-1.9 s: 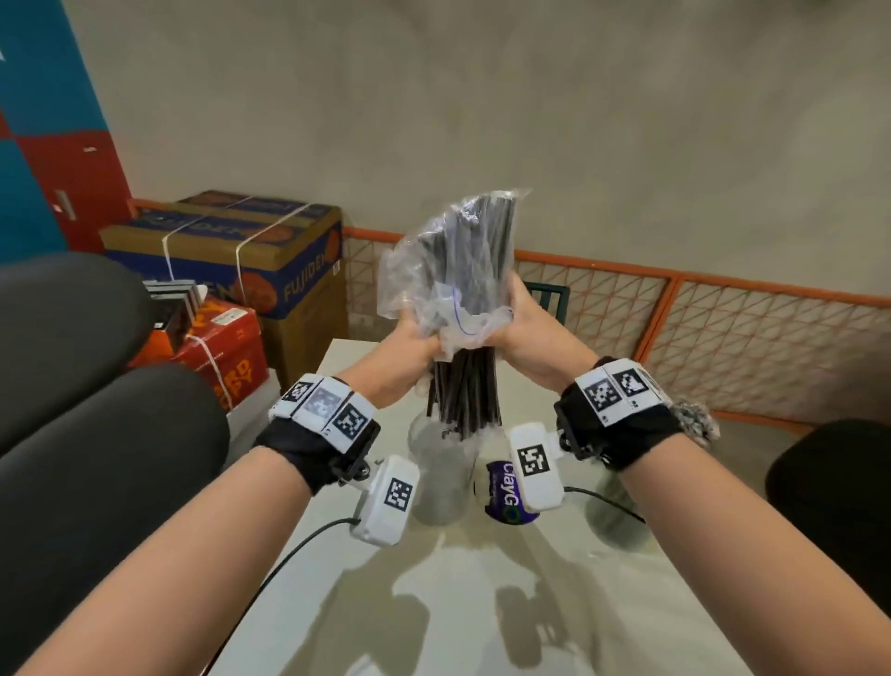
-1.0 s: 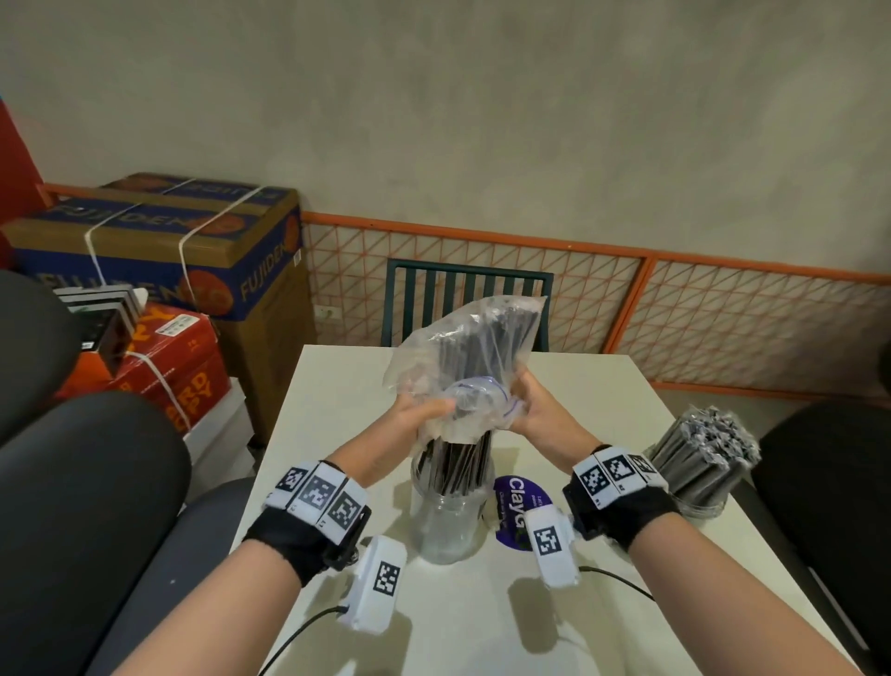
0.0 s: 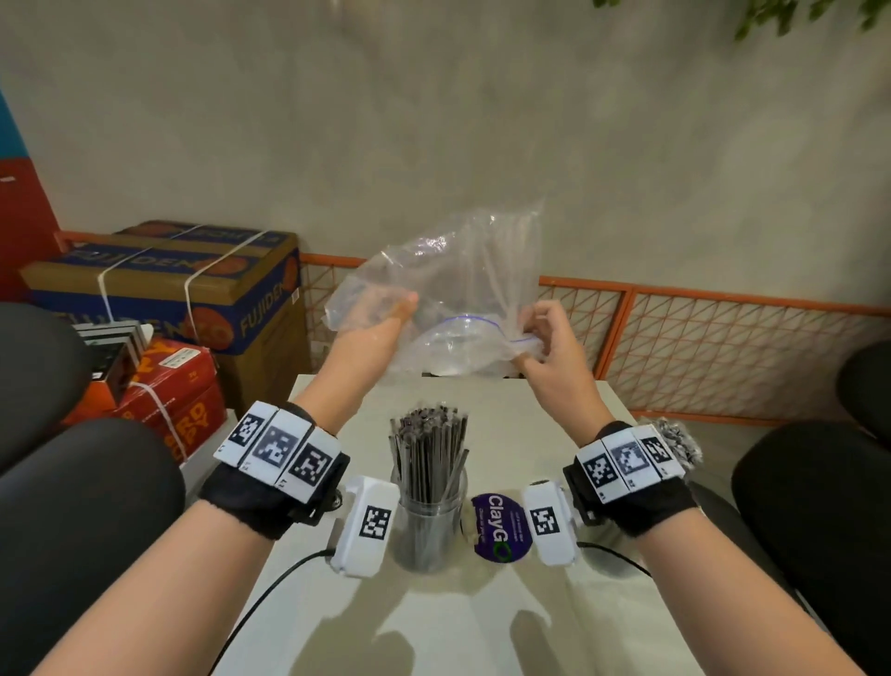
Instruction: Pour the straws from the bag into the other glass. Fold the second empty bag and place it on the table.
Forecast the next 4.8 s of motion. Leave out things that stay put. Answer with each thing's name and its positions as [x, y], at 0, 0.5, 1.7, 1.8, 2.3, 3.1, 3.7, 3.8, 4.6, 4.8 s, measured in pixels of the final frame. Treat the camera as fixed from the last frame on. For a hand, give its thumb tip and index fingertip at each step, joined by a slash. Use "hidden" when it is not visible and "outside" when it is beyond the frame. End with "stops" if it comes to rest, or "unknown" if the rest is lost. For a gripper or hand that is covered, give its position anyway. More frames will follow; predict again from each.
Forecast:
clear zip bag: [445, 293] [578, 456] [708, 587] [698, 599] [703, 620] [683, 613] [714, 642] [699, 642] outside outside
left hand: [417, 287]/[415, 291] [579, 407]/[578, 392] [712, 580]/[724, 576] [674, 568]/[689, 566] [682, 546]/[659, 546] [632, 496]/[634, 501] [677, 674]/outside outside outside/[697, 633] outside/[686, 660]
right hand: [511, 354]/[516, 326] [649, 433]/[668, 327] outside/[812, 656] outside outside outside outside outside outside/[752, 650] outside/[701, 658]

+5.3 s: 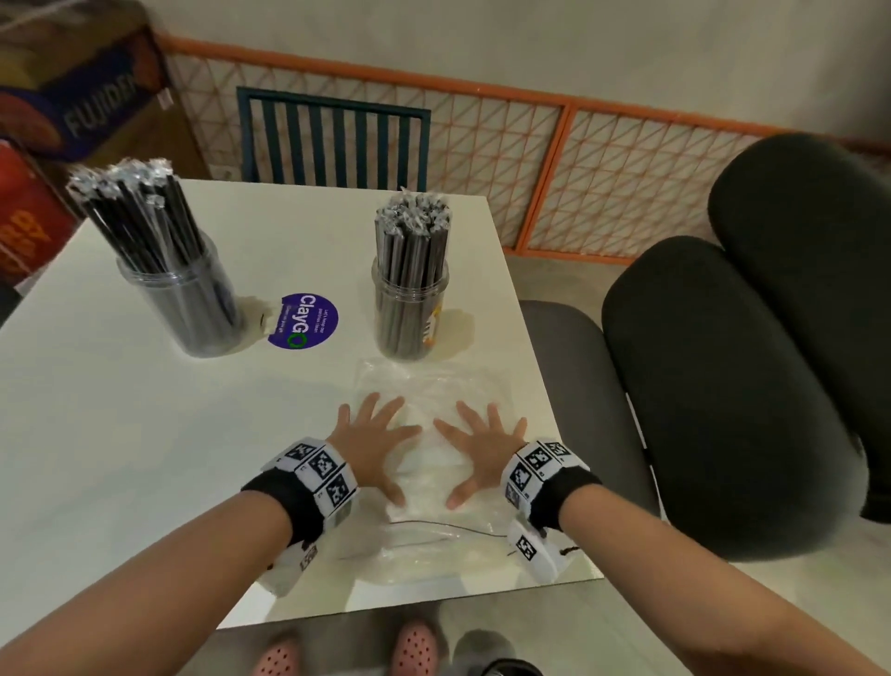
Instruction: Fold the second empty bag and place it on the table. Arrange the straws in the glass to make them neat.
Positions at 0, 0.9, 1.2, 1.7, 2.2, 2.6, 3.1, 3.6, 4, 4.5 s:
bundle of wrapped black straws: [411, 268] [412, 247] [414, 254] [410, 243] [416, 242] [414, 255] [414, 246] [406, 251] stops
left hand: [406, 502]/[421, 421] [408, 226]/[415, 196] [386, 241]/[380, 190] [400, 227]/[392, 173] [418, 222]/[395, 168] [404, 269]/[378, 188] [418, 250]/[414, 180] [415, 252]/[416, 202] [403, 275]/[399, 211] [408, 251]/[389, 198]
right hand: [449, 506]/[437, 420] [421, 258]/[439, 210] [430, 283]/[441, 206] [415, 269]/[432, 205] [418, 251]/[430, 210] [399, 275]/[462, 216] [405, 246]/[433, 210] [397, 249]/[439, 207] [403, 293]/[436, 219] [411, 296]/[439, 227]

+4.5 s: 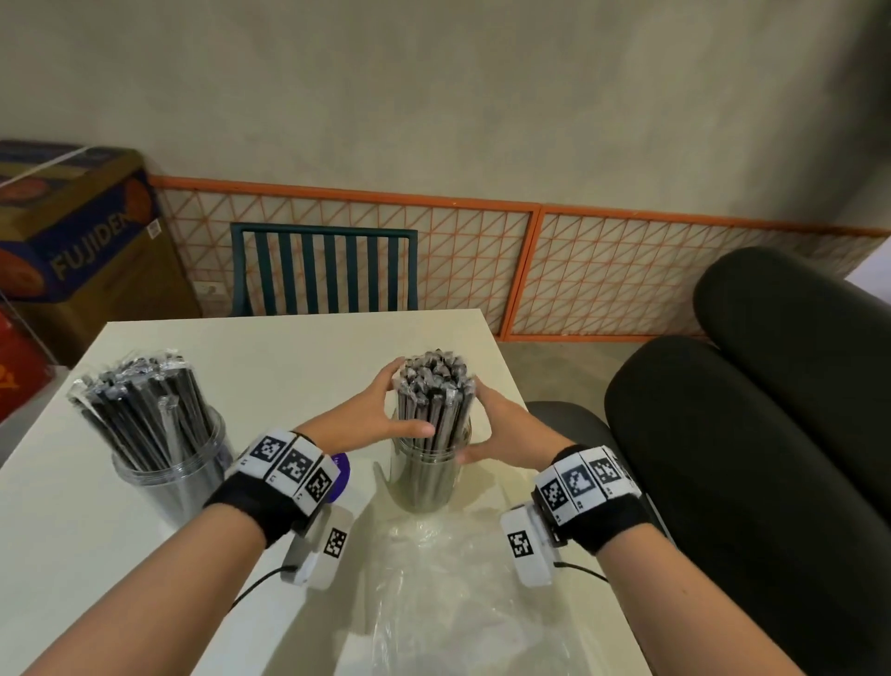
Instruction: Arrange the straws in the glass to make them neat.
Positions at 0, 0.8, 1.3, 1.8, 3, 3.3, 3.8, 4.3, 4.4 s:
left hand: [444, 425]/[410, 355] [435, 431]/[410, 359] [450, 421]/[423, 357] [453, 429]/[418, 371] [445, 409]/[416, 362] [439, 417]/[390, 366] [445, 422]/[404, 376] [380, 510]/[359, 494] [329, 533]/[312, 527]
right hand: [442, 460]/[459, 374] [466, 445]/[468, 377] [448, 417]/[451, 367] [422, 439]/[461, 382] [439, 432]/[456, 366] [462, 453]/[482, 378] [445, 436]/[449, 388] [457, 519]/[459, 487] [420, 523]/[428, 504]

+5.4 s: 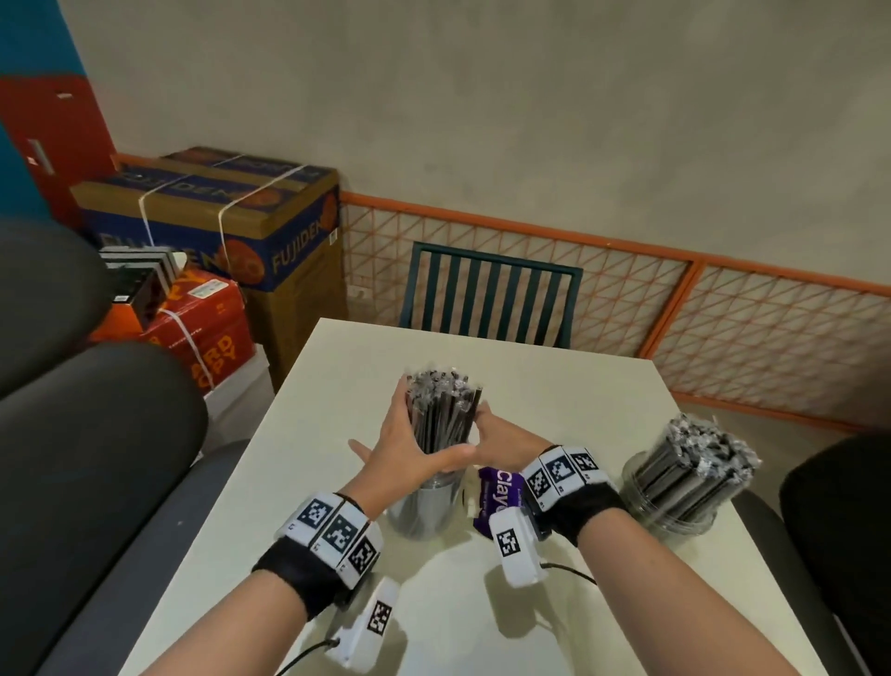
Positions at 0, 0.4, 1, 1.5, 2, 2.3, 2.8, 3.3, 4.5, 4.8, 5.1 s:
bundle of wrapped black straws: [439, 425] [430, 432] [433, 433] [431, 440] [430, 449] [430, 437] [431, 445] [428, 447] [431, 444] [429, 448] [427, 436]
left hand: [478, 448]/[409, 373] [440, 422]/[437, 379] [450, 426]/[432, 379] [451, 438]/[446, 388] [447, 474]/[440, 412] [444, 427]/[432, 376] [439, 468]/[424, 371] [441, 452]/[430, 390] [433, 460]/[447, 395] [445, 463]/[448, 407] [437, 453]/[438, 386]
right hand: [436, 457]/[446, 403] [429, 436]/[435, 385] [429, 429]/[438, 388] [421, 444]/[436, 401] [416, 480]/[444, 407] [437, 430]/[444, 391] [394, 480]/[457, 394] [429, 455]/[440, 397] [439, 452]/[447, 386] [420, 471]/[447, 404] [430, 448]/[443, 385]

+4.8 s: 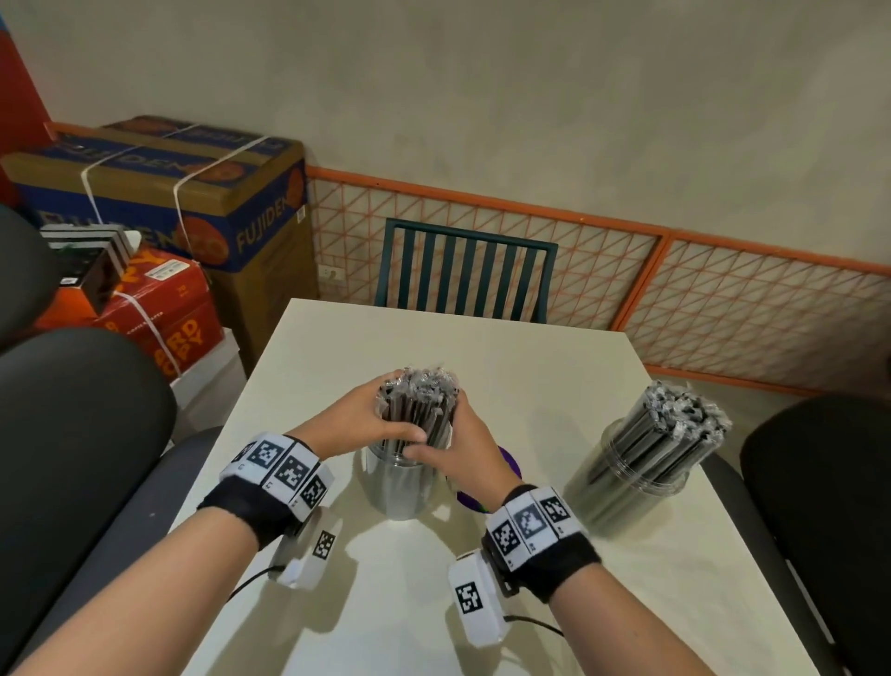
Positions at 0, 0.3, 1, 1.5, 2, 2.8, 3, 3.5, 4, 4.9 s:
left hand: [429, 438]/[430, 383] [420, 429]/[420, 362] [421, 402]/[417, 357] [439, 439]/[421, 374] [417, 426]/[416, 378] [422, 413]/[409, 359] [423, 410]/[421, 372] [427, 442]/[424, 387] [437, 447]/[429, 392] [431, 444]/[410, 379]
right hand: [404, 447]/[429, 380] [414, 424]/[424, 361] [422, 401]/[427, 350] [404, 440]/[423, 372] [415, 445]/[420, 374] [407, 419]/[437, 353] [400, 415]/[425, 360] [414, 438]/[420, 381] [413, 440]/[422, 382] [415, 446]/[424, 383]

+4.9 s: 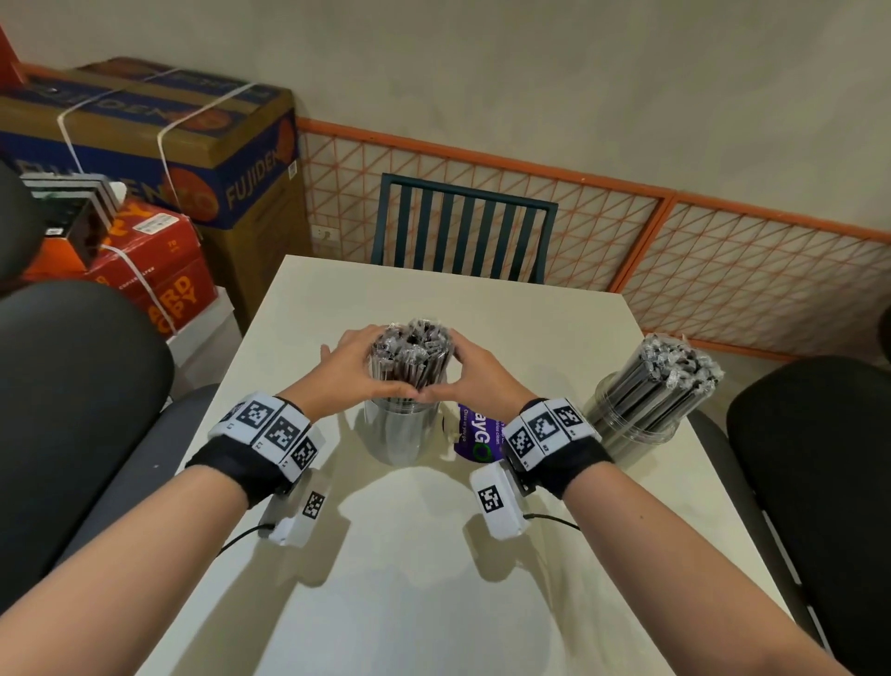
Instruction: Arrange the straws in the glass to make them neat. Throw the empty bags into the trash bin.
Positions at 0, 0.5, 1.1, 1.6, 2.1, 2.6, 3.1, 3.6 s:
clear zip bag: hidden hidden [699, 654] [681, 635] [723, 626] outside outside outside
clear zip bag: hidden hidden outside [682, 669] [725, 658] outside outside outside
left hand: [430, 391]/[408, 330] [416, 397]/[389, 322] [454, 536]/[441, 525] [600, 609]/[579, 608] [602, 610]/[616, 579] outside [676, 612]/[661, 588] [755, 665]/[775, 642]
right hand: [413, 394]/[422, 334] [423, 398]/[431, 336] [618, 512]/[598, 483] [729, 612]/[746, 599] [754, 613]/[734, 572] [794, 620]/[825, 640] [825, 663]/[771, 543] [786, 636]/[765, 571]

